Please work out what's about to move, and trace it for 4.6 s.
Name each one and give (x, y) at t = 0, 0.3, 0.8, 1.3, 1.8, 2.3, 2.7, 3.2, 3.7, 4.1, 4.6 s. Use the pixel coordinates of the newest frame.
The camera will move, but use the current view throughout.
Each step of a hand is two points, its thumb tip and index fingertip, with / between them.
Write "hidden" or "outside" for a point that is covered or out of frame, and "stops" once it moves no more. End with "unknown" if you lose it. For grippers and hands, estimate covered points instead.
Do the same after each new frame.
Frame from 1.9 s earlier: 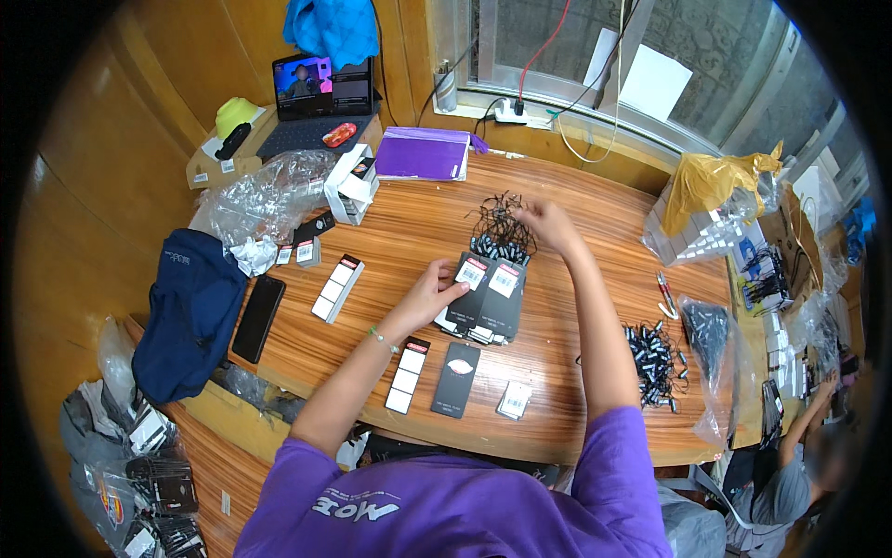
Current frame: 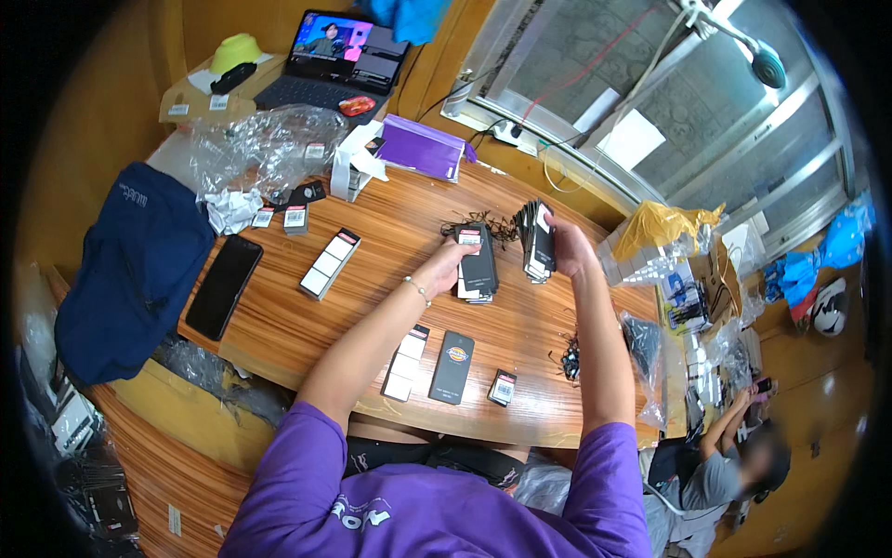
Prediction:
stack of black hang tags with strings: (538, 241) (494, 229) (463, 252) (470, 245) (493, 244) (464, 254) (464, 256) (471, 258) stops
left hand: (478, 245)/(484, 240) (460, 218)/(481, 225) (430, 221)/(474, 224) (432, 212)/(474, 216) (457, 205)/(498, 213) (452, 209)/(457, 215) (443, 218)/(436, 208) (475, 259)/(469, 228) (470, 244)/(468, 224) (469, 244)/(471, 227) (470, 235)/(470, 228)
right hand: (546, 216)/(530, 220) (490, 201)/(486, 196) (462, 238)/(477, 214) (460, 234)/(478, 208) (485, 235)/(494, 206) (465, 287)/(479, 222) (464, 288)/(479, 231) (463, 287)/(477, 236) (457, 290)/(478, 242) stops

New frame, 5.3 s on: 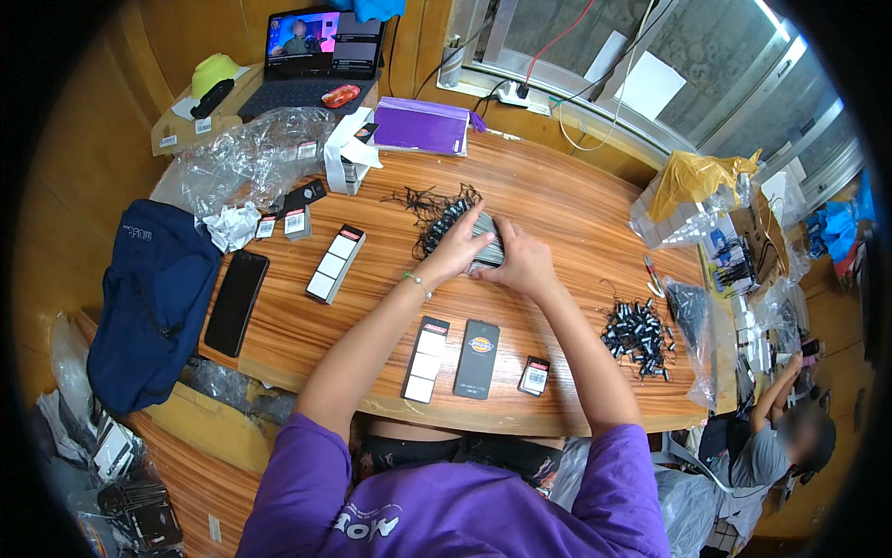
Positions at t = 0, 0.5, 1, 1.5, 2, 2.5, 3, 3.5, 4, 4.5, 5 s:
stack of black hang tags with strings: (485, 241) (487, 240) (485, 238) (483, 238) (487, 247) (490, 230) (537, 189) (538, 196) (550, 187) (560, 173) (568, 181)
left hand: (490, 231)/(483, 204) (487, 229)/(484, 202) (501, 248)/(492, 208) (485, 224)/(483, 201) (489, 226)/(487, 204) (440, 188)/(437, 170) (505, 208)/(496, 172) (499, 199)/(497, 179) (516, 216)/(503, 202) (521, 218)/(500, 214) (516, 218)/(482, 183)
right hand: (478, 273)/(498, 220) (479, 274)/(499, 218) (478, 276)/(502, 215) (478, 275)/(499, 227) (476, 276)/(498, 227) (498, 260)/(496, 203) (576, 207)/(518, 149) (580, 221)/(517, 150) (595, 208)/(528, 137) (596, 203)/(540, 124) (602, 210)/(553, 131)

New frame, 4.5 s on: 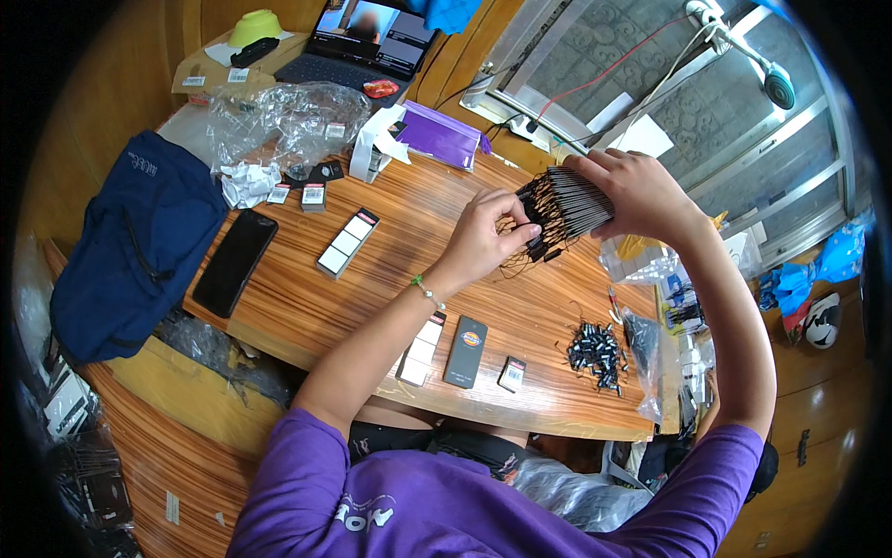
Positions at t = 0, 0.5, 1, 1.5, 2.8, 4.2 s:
stack of black hang tags with strings: (576, 204) (580, 211) (575, 202) (579, 203) (540, 266) (597, 229)
left hand: (538, 232)/(521, 227) (532, 232)/(512, 198) (553, 256)/(548, 244) (554, 250)/(541, 245) (531, 197)/(520, 209) (554, 297)/(546, 244)
right hand: (597, 231)/(572, 164) (600, 238)/(579, 172) (602, 239)/(577, 170) (598, 240)/(580, 168) (540, 252)/(520, 241) (593, 259)/(586, 210)

